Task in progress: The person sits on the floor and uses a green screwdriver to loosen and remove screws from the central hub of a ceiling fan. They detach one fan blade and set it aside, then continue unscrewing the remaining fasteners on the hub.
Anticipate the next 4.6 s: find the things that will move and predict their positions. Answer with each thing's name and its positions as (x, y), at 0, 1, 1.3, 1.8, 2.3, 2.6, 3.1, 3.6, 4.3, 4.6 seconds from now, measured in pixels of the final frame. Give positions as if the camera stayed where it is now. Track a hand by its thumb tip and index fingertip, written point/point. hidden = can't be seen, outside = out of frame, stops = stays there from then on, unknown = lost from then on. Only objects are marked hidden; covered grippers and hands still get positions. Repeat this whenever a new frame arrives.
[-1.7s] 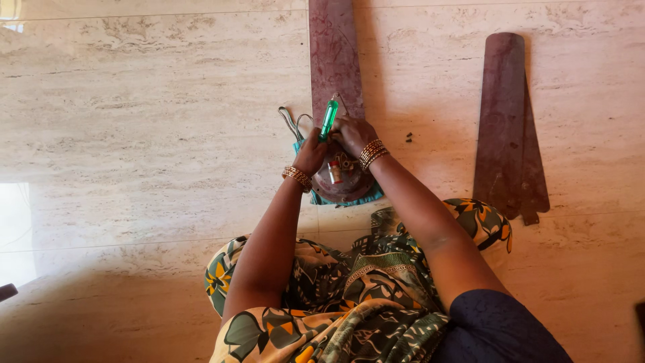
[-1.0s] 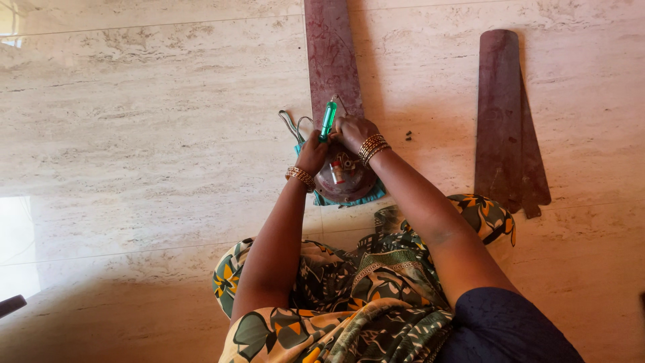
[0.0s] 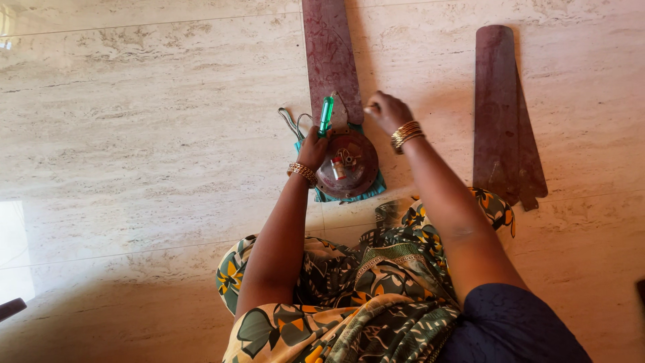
green-handled screwdriver: (326, 118) (325, 119) (317, 118) (284, 129) (282, 163) (290, 154) (298, 154) (293, 157) (283, 158) (279, 165)
maroon fan blade: (330, 48) (330, 48) (330, 48) (330, 48) (330, 48) (330, 48) (330, 80) (404, 91) (569, 176) (551, 173)
small dark screws: hidden hidden (410, 160) (405, 175) stops
left hand: (325, 135)/(324, 133) (323, 136)/(324, 133) (318, 136)/(319, 133) (291, 144)/(295, 133) (292, 174)/(293, 169) (296, 165)/(297, 163) (304, 168)/(304, 164) (299, 169)/(299, 167) (289, 171)/(289, 167) (285, 176)/(285, 172)
right hand: (368, 107)/(373, 109) (412, 146)/(418, 144) (404, 159)/(411, 153) (415, 157)/(412, 156) (364, 146)/(369, 139) (363, 125)/(368, 123) (351, 110)/(352, 114) (426, 109)/(426, 111) (586, 222)/(579, 219) (566, 221)/(560, 220)

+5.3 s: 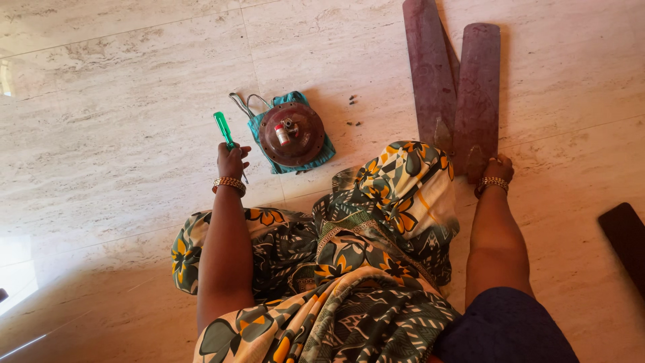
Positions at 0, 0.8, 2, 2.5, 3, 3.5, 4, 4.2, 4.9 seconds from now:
green-handled screwdriver: (228, 138) (226, 132) (228, 131) (237, 123) (314, 152) (364, 123) (343, 134) (340, 142) (358, 133)
maroon fan blade: (479, 101) (466, 89) (433, 58) (431, 70) stops
left hand: (236, 149)/(236, 145) (234, 144)/(234, 140) (235, 144)/(234, 140) (243, 132)/(242, 126) (303, 158)/(307, 148) (271, 139)/(267, 134) (283, 161)/(265, 137) (284, 161)/(267, 138) (290, 158)/(271, 138)
right hand: (492, 155)/(498, 151) (442, 147)/(475, 120) (421, 138)/(436, 108) (393, 102)/(397, 82) (319, 159)/(314, 140) (371, 125)/(378, 116) (353, 139)/(353, 131) (352, 147)/(351, 136) (372, 141)/(366, 133)

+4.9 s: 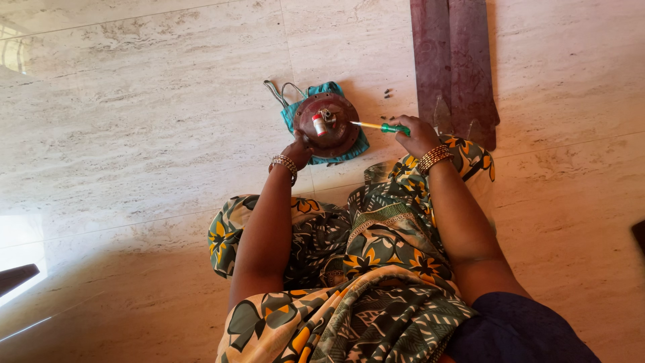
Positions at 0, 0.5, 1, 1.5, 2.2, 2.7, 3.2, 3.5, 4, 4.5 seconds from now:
green-handled screwdriver: (383, 127) (378, 131) (361, 135) (356, 140) (343, 144) (346, 140) (349, 143) (362, 136) (333, 150) (331, 158)
left hand: (311, 150)/(293, 130) (310, 150)/(292, 129) (311, 149)/(293, 128) (310, 149)/(293, 128) (311, 150)/(294, 128) (312, 150)/(295, 128) (310, 150)/(294, 130) (309, 148)/(295, 127) (274, 114)/(266, 104) (280, 114)/(273, 104)
right hand: (397, 136)/(391, 128) (394, 136)/(387, 129) (376, 141)/(367, 131) (371, 145)/(359, 132) (359, 149)/(348, 136) (358, 149)/(347, 136) (360, 150)/(349, 138) (377, 142)/(367, 133) (346, 164)/(339, 146) (344, 176)/(335, 165)

